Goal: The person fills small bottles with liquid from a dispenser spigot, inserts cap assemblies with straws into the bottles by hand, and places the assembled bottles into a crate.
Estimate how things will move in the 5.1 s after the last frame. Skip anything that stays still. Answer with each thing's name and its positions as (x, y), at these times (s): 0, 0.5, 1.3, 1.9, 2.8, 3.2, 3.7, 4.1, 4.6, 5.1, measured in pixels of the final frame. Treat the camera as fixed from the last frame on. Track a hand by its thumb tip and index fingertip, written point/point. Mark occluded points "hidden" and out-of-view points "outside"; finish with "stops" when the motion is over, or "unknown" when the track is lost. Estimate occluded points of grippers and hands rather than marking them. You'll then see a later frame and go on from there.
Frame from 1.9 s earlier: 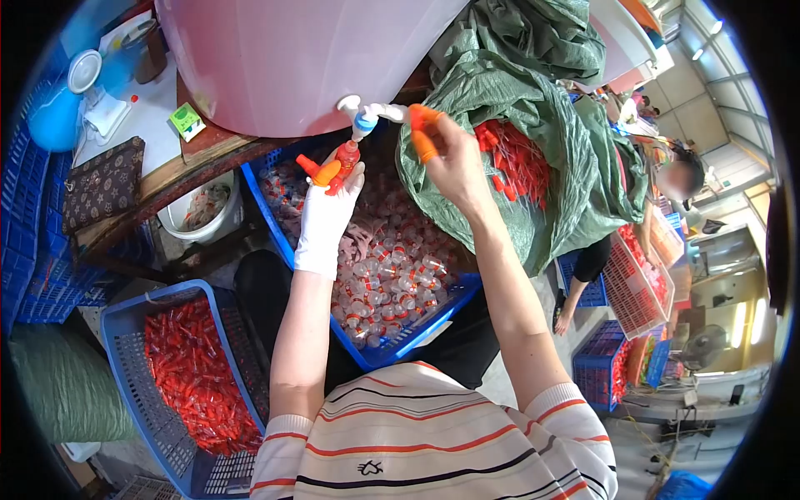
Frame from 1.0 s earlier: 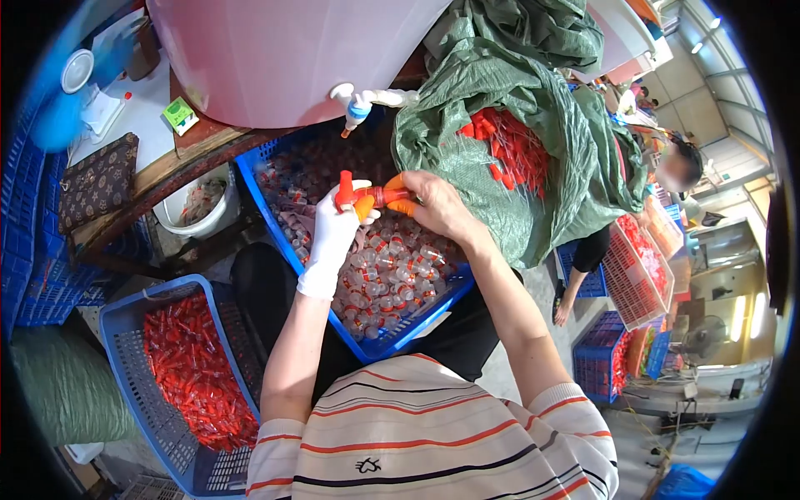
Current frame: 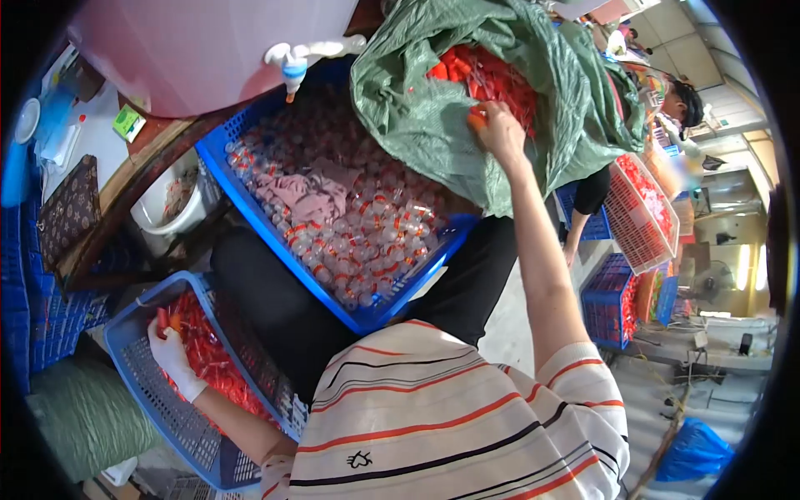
small clear bottle: hidden hidden (283, 107) (292, 109) (321, 144) (329, 156) (338, 163) (364, 194) (355, 223) (274, 166)
red cap with straw: hidden (486, 118) (366, 40) (351, 57) (328, 119) (355, 144) (365, 159) (369, 194) (372, 220) (245, 157)
left hand: (171, 322)/(157, 316) (345, 246)/(342, 245) (279, 118)/(276, 99) (273, 121)/(290, 103) (313, 157)/(324, 138) (332, 176)/(338, 150) (335, 180)/(343, 151) (354, 205)/(359, 188) (364, 228)/(361, 219) (275, 148)/(278, 130)
right hand: (472, 119)/(481, 108) (481, 128)/(485, 115) (364, 61)/(367, 29) (352, 74)/(352, 53) (330, 132)/(319, 114) (348, 161)/(350, 120) (365, 159)/(374, 159) (372, 200)/(374, 194) (493, 123)/(496, 114) (479, 105)/(479, 83)

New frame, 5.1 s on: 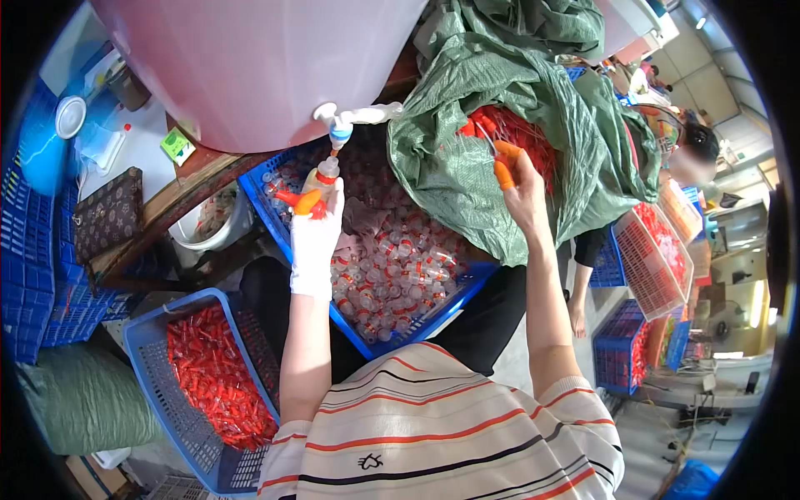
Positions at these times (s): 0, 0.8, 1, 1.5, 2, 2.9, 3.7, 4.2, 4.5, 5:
small clear bottle: (314, 209) (316, 188) (318, 188) (315, 193) (341, 199) hidden hidden hidden hidden hidden
red cap with straw: (288, 197) (290, 173) (291, 174) (291, 180) (332, 180) (173, 332) hidden hidden hidden hidden
small clear bottle: (326, 174) (332, 162) (333, 162) (331, 170) (365, 198) hidden hidden hidden hidden hidden
red cap with straw: (504, 160) (399, 120) (402, 117) (407, 156) (387, 194) hidden hidden hidden hidden hidden
small clear bottle: hidden hidden hidden hidden hidden hidden hidden (336, 176) (333, 158) (334, 161)
red cap with straw: hidden hidden hidden hidden hidden hidden hidden (510, 160) (454, 116) (396, 120)
bunch of red caps with straws: hidden hidden hidden hidden hidden (538, 169) (513, 175) (491, 187) stops
left hand: (316, 193)/(320, 175) (315, 173)/(326, 152) (314, 173)/(327, 153) (311, 180)/(324, 161) (355, 196)/(367, 185) (183, 336)/(178, 324) (373, 266)/(369, 259) (326, 187)/(329, 167) (336, 185)/(332, 164) (336, 190)/(337, 173)
right hand: (500, 169)/(501, 147) (391, 131)/(392, 105) (398, 125)/(405, 102) (397, 168)/(398, 146) (393, 201)/(390, 188) (546, 151)/(549, 145) (512, 178)/(509, 167) (502, 151)/(501, 143) (442, 125)/(444, 95) (380, 131)/(386, 105)

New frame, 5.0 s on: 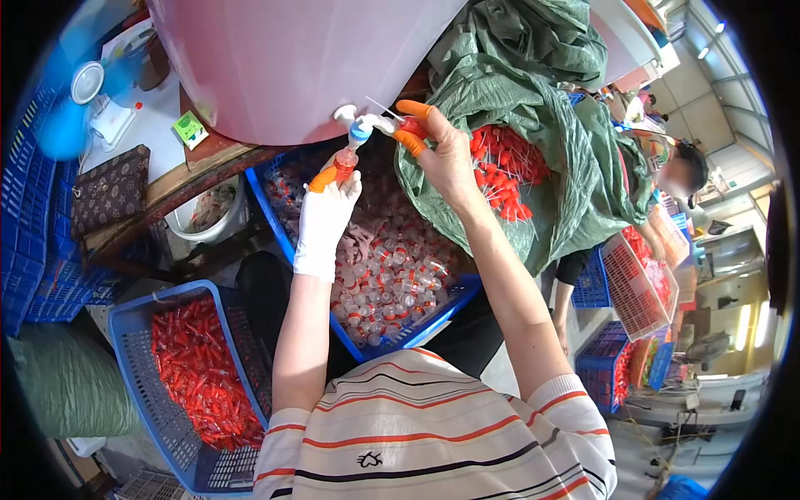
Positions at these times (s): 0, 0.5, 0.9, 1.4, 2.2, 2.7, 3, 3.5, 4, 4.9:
small clear bottle: (344, 162) (345, 164) (342, 176) (371, 207) (384, 227) (379, 252) (372, 244) (362, 233) (321, 196) (327, 189)
red cap with straw: (414, 127) (435, 124) (412, 176) (391, 204) (405, 229) (392, 254) (378, 239) (357, 215) (298, 179) (304, 171)
small clear bottle: hidden hidden hidden hidden hidden hidden hidden (385, 234) (337, 164) (343, 163)
red cap with straw: hidden hidden hidden hidden hidden hidden hidden hidden (482, 150) (415, 124)
left hand: (343, 191)/(346, 175) (343, 192)/(349, 175) (342, 198)/(344, 178) (367, 219)/(371, 195) (377, 228)/(384, 214) (375, 263)/(385, 252) (381, 275)/(379, 270) (371, 230)/(379, 222) (314, 178)/(326, 160) (321, 171)/(338, 153)
right hand: (398, 136)/(405, 113) (418, 131)/(434, 115) (400, 187)/(407, 167) (399, 208)/(396, 196) (403, 234)/(406, 225) (403, 260)/(396, 246) (416, 255)/(418, 239) (471, 194)/(470, 182) (477, 161)/(481, 134) (416, 139)/(418, 111)

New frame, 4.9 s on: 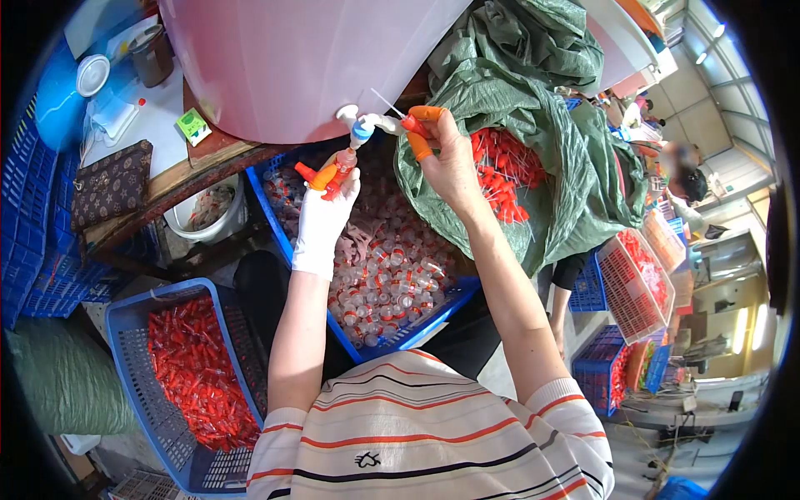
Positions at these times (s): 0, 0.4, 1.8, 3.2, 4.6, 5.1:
small clear bottle: (328, 187) (327, 187) (363, 207) hidden hidden hidden
red cap with straw: (305, 170) (305, 171) (367, 194) hidden hidden hidden
small clear bottle: (344, 162) (344, 164) (387, 204) hidden hidden hidden
red cap with straw: (415, 125) (424, 126) (409, 207) hidden hidden hidden
small clear bottle: hidden hidden hidden (351, 184) (343, 162) (341, 173)
red cap with straw: hidden hidden hidden (464, 156) (418, 128) (410, 167)
left hand: (322, 170)/(339, 153) (321, 173)/(338, 156) (372, 212)/(386, 188) (343, 202)/(356, 169) (333, 182)/(343, 153) (335, 187)/(339, 160)
right hand: (416, 139)/(419, 112) (426, 142)/(430, 117) (407, 202)/(401, 224) (460, 162)/(457, 141) (409, 139)/(420, 119) (403, 179)/(407, 160)

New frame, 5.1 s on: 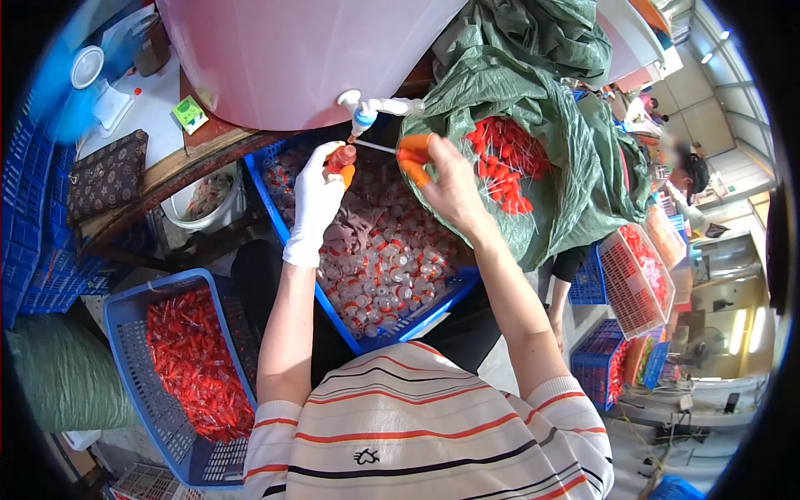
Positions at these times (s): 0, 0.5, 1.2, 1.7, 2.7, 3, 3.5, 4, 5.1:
small clear bottle: (341, 160) (368, 201) (388, 219) (365, 204) (317, 173) (328, 172) (326, 172) (325, 177) (367, 206)
red cap with straw: (414, 155) (388, 198) (406, 222) (373, 200) (305, 158) (304, 152) (303, 153) (302, 160) (365, 188)
small clear bottle: hidden hidden hidden hidden (343, 153) (348, 148) (347, 150) (345, 155) (395, 205)
red cap with straw: hidden hidden hidden hidden (445, 114) (410, 112) (426, 104) (434, 114) (418, 206)
left hand: (336, 175)/(340, 147) (354, 214)/(371, 190) (383, 226)/(391, 204) (394, 255)/(392, 238) (335, 163)/(337, 144) (324, 154)/(346, 141) (324, 153)/(343, 140) (322, 159)/(343, 150) (382, 205)/(394, 193)
right hand: (407, 167)/(411, 148) (389, 201)/(395, 194) (409, 226)/(411, 214) (418, 239)/(423, 229) (437, 129)/(441, 102) (404, 126)/(404, 113) (421, 117)/(419, 99) (429, 122)/(427, 99) (416, 206)/(416, 200)

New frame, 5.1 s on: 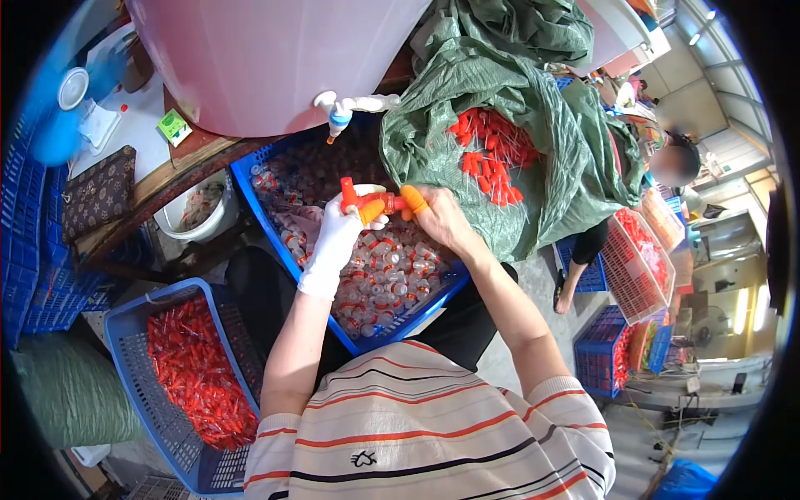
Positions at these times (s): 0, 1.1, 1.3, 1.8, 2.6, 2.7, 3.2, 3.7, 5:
small clear bottle: hidden hidden hidden (317, 161) (328, 151) (328, 152) (327, 155) (364, 196) (389, 222)
red cap with straw: hidden hidden (474, 163) (435, 130) (387, 113) (387, 112) (405, 107) (382, 180) (403, 222)
left hand: (366, 204)/(377, 191) (384, 255)/(385, 249) (393, 255)/(391, 244) (314, 179)/(317, 157) (329, 178)/(330, 152) (327, 176)/(326, 151) (317, 180)/(326, 161) (373, 211)/(376, 190) (382, 236)/(388, 219)
right hand: (399, 202)/(400, 196) (471, 174)/(479, 168) (470, 178)/(481, 166) (430, 146)/(430, 130) (389, 131)/(387, 115) (388, 131)/(387, 115) (399, 119)/(400, 97) (382, 194)/(375, 181) (399, 229)/(403, 222)

